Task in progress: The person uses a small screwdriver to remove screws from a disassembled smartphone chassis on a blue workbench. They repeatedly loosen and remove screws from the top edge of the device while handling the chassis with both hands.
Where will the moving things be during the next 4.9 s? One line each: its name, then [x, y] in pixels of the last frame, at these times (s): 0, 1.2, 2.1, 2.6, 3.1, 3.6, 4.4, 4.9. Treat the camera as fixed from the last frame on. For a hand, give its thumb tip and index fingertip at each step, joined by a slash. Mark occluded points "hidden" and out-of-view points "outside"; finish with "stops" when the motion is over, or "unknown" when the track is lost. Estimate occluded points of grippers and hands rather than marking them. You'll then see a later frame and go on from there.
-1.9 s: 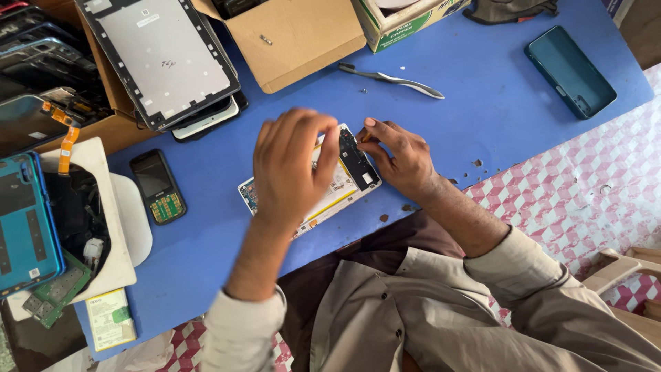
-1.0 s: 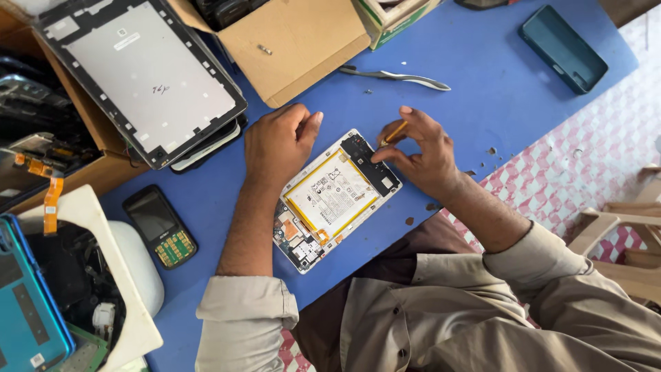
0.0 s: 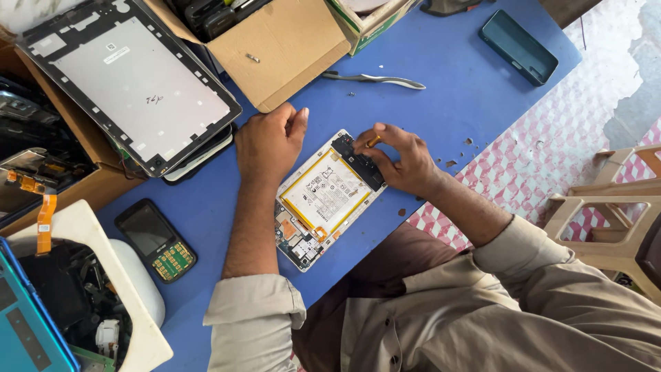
small orange screwdriver: [373, 141] [383, 120] [386, 118] [379, 133] [374, 127] [374, 130] [380, 125] [373, 127]
right hand: [362, 152]/[376, 122] [370, 136]/[386, 99] [370, 137]/[386, 92] [361, 148]/[381, 111] [362, 152]/[376, 106] [375, 147]/[366, 113] [378, 138]/[378, 99] [373, 144]/[369, 108]

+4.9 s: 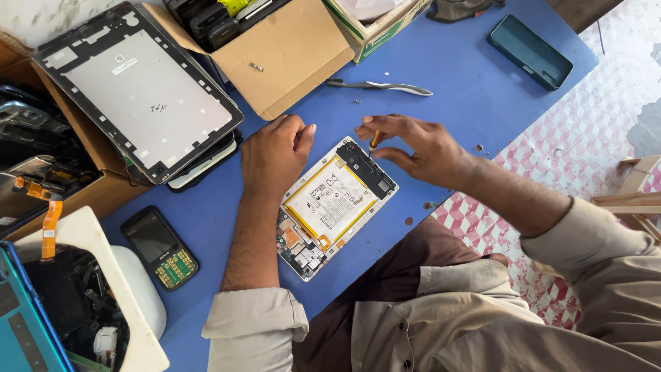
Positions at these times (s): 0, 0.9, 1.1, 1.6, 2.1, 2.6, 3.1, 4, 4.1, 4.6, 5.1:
small orange screwdriver: [375, 138] [384, 138] [374, 147] [376, 140] [377, 139] [379, 144] [463, 93] [444, 98] stops
right hand: [375, 156]/[370, 120] [370, 151]/[380, 120] [370, 158]/[379, 132] [371, 156]/[373, 124] [370, 154]/[374, 123] [372, 151]/[377, 126] [440, 110]/[489, 60] [428, 118]/[455, 68] [426, 119]/[453, 68] [426, 117]/[453, 67] [423, 115]/[459, 62]

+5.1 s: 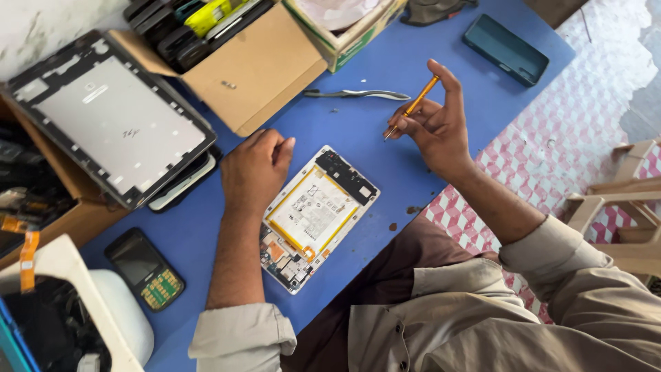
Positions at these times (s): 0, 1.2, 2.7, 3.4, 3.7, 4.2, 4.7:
small orange screwdriver: [415, 102] [352, 122] [347, 119] [348, 119] [348, 119] [349, 120] [348, 126]
right hand: [400, 118]/[432, 63] [348, 139]/[357, 94] [342, 132]/[347, 84] [344, 133]/[348, 85] [344, 133]/[346, 86] [345, 136]/[349, 87] [343, 143]/[349, 98]

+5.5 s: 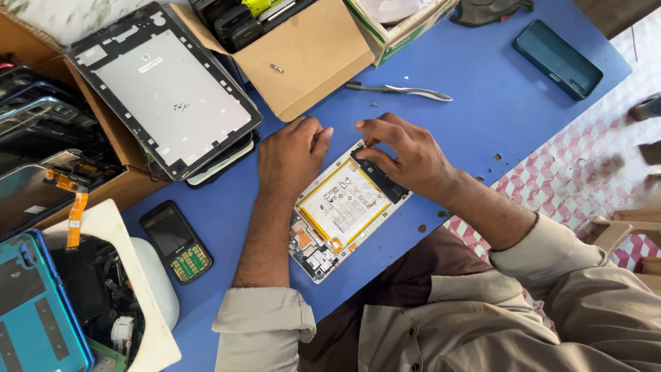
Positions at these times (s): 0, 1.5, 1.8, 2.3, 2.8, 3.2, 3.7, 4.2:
right hand: [359, 156]/[364, 123] [367, 146]/[372, 103] [359, 151]/[369, 109] [366, 150]/[368, 116] [360, 145]/[364, 113] [359, 156]/[356, 144] [365, 144]/[365, 125] [366, 139]/[359, 117]

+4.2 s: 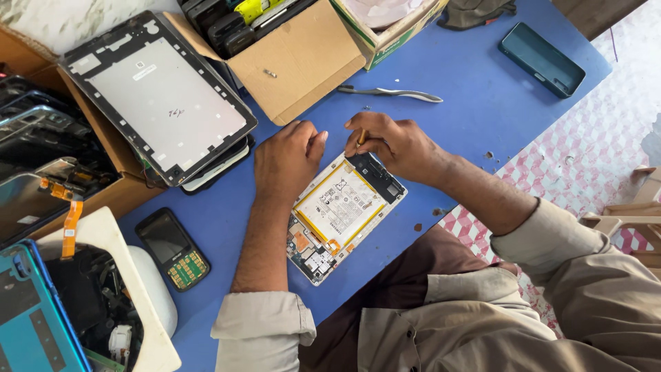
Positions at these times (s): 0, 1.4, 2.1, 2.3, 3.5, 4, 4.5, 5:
small orange screwdriver: [362, 137] [402, 67] [404, 69] [400, 71] [394, 87] [372, 106] [379, 106] [386, 118]
left hand: [325, 134]/[310, 144] [325, 133]/[311, 144] [327, 133]/[313, 145] [326, 133]/[312, 145] [330, 138]/[314, 145] [337, 149]/[329, 140] [335, 145]/[333, 138] [327, 136]/[329, 138]
right hand: [359, 143]/[352, 122] [387, 81]/[409, 30] [386, 82]/[410, 27] [381, 83]/[402, 28] [379, 104]/[403, 51] [357, 120]/[381, 69] [364, 120]/[389, 73] [368, 131]/[401, 88]

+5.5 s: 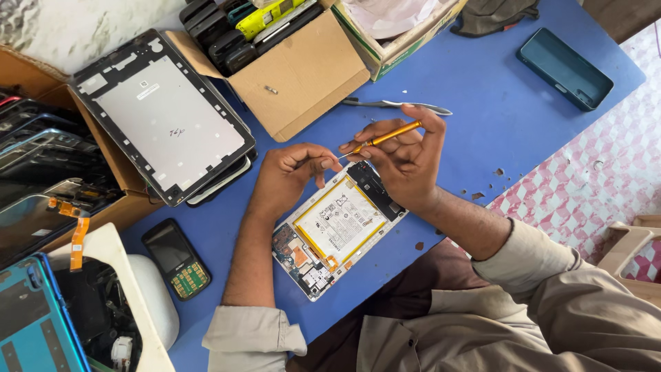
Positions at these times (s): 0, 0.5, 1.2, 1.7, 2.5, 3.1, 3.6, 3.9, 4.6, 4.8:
small orange screwdriver: [386, 136] [381, 137] [377, 137] [373, 138] [411, 144] [401, 155] [396, 159] [393, 162] [382, 166] [386, 167]
right hand: [368, 149]/[401, 109] [365, 151]/[393, 112] [360, 149]/[388, 112] [356, 151]/[383, 114] [399, 149]/[429, 104] [391, 164]/[410, 122] [386, 165]/[401, 131] [377, 172]/[395, 139] [376, 182]/[382, 149] [370, 180]/[384, 145]

